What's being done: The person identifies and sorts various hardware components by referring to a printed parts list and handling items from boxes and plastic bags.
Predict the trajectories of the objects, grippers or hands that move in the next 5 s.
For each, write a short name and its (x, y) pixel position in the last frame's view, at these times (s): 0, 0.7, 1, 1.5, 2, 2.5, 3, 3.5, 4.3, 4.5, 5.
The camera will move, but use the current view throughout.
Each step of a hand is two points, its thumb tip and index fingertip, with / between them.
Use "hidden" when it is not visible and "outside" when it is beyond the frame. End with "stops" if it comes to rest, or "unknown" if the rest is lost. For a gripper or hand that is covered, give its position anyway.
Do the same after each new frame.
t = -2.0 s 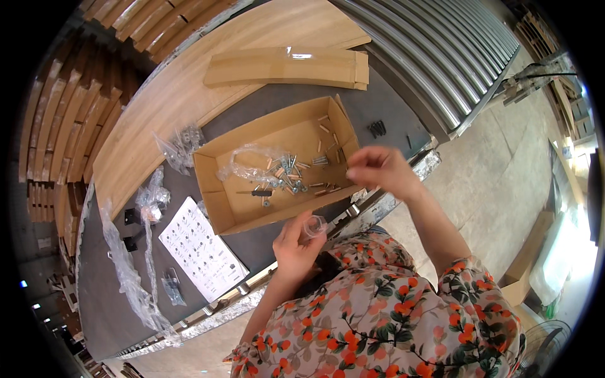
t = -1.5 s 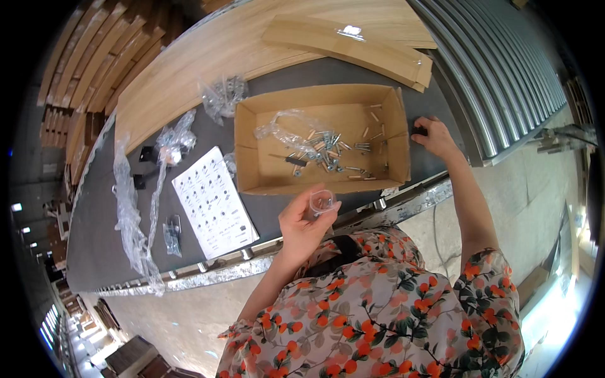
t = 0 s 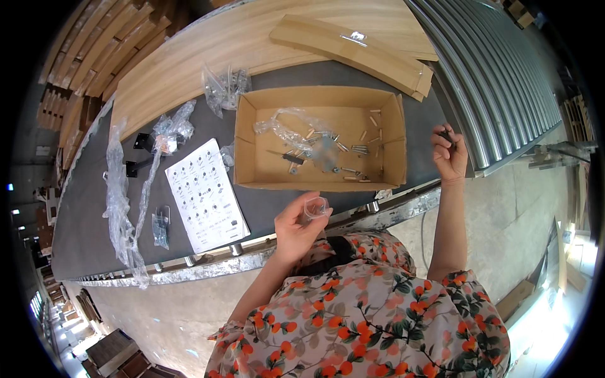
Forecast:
small clear zip bag: (315, 210) (300, 202) (295, 203) (300, 199) (300, 205) (295, 219) (294, 226) (278, 231) (301, 208) (306, 205) (325, 190)
bunch of black screws: (447, 139) (302, 181) (298, 189) (273, 204) (255, 224) (287, 221) (268, 238) (279, 230) (296, 218) (300, 215) (321, 202)
left hand: (328, 214)/(319, 193) (314, 205)/(304, 184) (313, 206)/(305, 184) (316, 204)/(306, 183) (317, 207)/(305, 185) (321, 220)/(303, 193) (321, 224)/(306, 202) (320, 222)/(302, 197) (337, 223)/(328, 191) (339, 223)/(335, 194) (339, 213)/(342, 195)
right hand: (451, 131)/(446, 126) (295, 187)/(298, 188) (299, 197)/(295, 194) (278, 178)/(286, 187) (272, 194)/(279, 189) (269, 193)/(275, 191) (279, 202)/(268, 208) (297, 216)/(286, 200) (326, 215)/(317, 209) (330, 215)/(321, 207) (347, 191)/(348, 182)

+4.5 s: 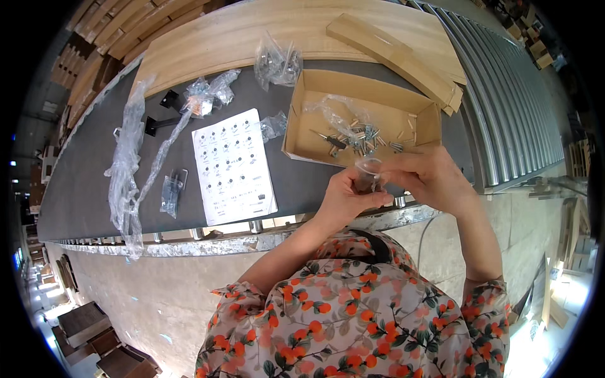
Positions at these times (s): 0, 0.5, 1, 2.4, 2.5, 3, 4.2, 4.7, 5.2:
small clear zip bag: (367, 176) (387, 164) (462, 146) (449, 136) stops
bunch of black screws: (364, 182) (383, 172) (460, 149) hidden hidden hidden hidden hidden hidden
small crumpled clear plastic wrapper: (338, 112) (338, 112) (338, 112) (337, 102) (376, 103) (401, 131) (398, 137) stops
large tangled clear plastic wrap: (126, 166) (126, 166) (126, 166) (126, 166) (126, 166) (126, 166) (122, 149) (78, 170) (96, 175)
left hand: (385, 202)/(383, 176) (389, 192)/(390, 177) (371, 209)/(370, 194) (292, 202)/(290, 198) (290, 198)/(288, 195) (282, 196)/(279, 193) (115, 166)/(115, 159) (53, 173)/(59, 173) (78, 183)/(79, 186)
right hand: (392, 186)/(387, 176) (407, 167)/(407, 161) (473, 151)/(473, 148) (362, 116)/(360, 110) (400, 115)/(399, 111) (412, 143)/(412, 139) (281, 175)/(279, 155) (201, 146)/(198, 135) (220, 148)/(218, 137)

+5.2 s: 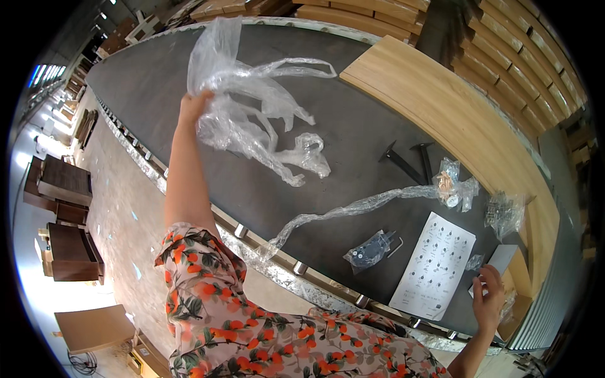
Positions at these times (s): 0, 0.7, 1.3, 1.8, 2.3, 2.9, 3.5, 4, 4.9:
large tangled clear plastic wrap: (241, 106) (261, 131) (270, 123) (267, 135) stops
long twisted clear plastic strip: (345, 210) (360, 206) (361, 156) stops
small black-handled screwdriver: (488, 292) (488, 292) (488, 292) (488, 292) (488, 292) (487, 284) (500, 274) stops
small clear packet of metal parts: (475, 263) (475, 263) (475, 263) (475, 263) (475, 263) (475, 263) (469, 262) (491, 267) (491, 267)
left hand: (210, 91)/(204, 93) (289, 221)/(292, 214) (268, 187)/(254, 156) (366, 286)/(366, 277) (444, 322)/(445, 315) (453, 287)/(452, 281) (468, 253)/(464, 249) (484, 252)/(483, 245) (481, 329)/(485, 326)
right hand: (478, 280)/(482, 271) (444, 283)/(447, 273) (453, 328)/(458, 321) (495, 328)/(499, 321) (506, 311)/(508, 305) (484, 289)/(485, 282) (508, 284)/(511, 277) (496, 291)/(497, 288) (492, 315)/(490, 309)

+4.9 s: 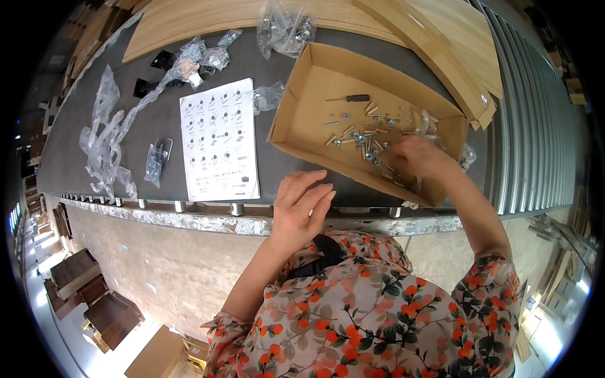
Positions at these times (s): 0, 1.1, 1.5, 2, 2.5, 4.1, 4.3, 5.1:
small crumpled clear plastic wrapper: (424, 137) (422, 158) (341, 97) (325, 97) stops
left hand: (326, 193)/(326, 187) (292, 204)/(290, 197) (299, 197)/(299, 189) (300, 204)/(299, 197) (289, 210)/(287, 204) (210, 207)/(186, 174) unknown
right hand: (403, 165)/(397, 157) (432, 146)/(419, 130) (366, 94)/(366, 81) (346, 126)/(339, 121) (405, 144)/(405, 143) (445, 163)/(442, 146) (472, 163)/(477, 143) unknown

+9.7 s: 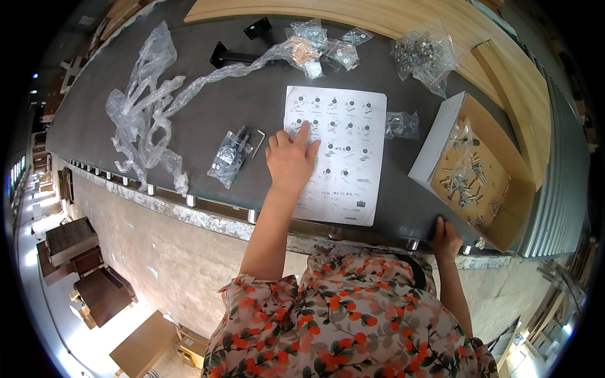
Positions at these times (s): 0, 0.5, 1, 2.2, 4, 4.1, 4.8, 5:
left hand: (317, 146)/(307, 127) (352, 182)/(356, 160) (359, 170)/(352, 149) (360, 167)/(342, 146) (295, 176)/(282, 152) (294, 176)/(281, 152) (298, 177)/(295, 158) (297, 177)/(296, 158)

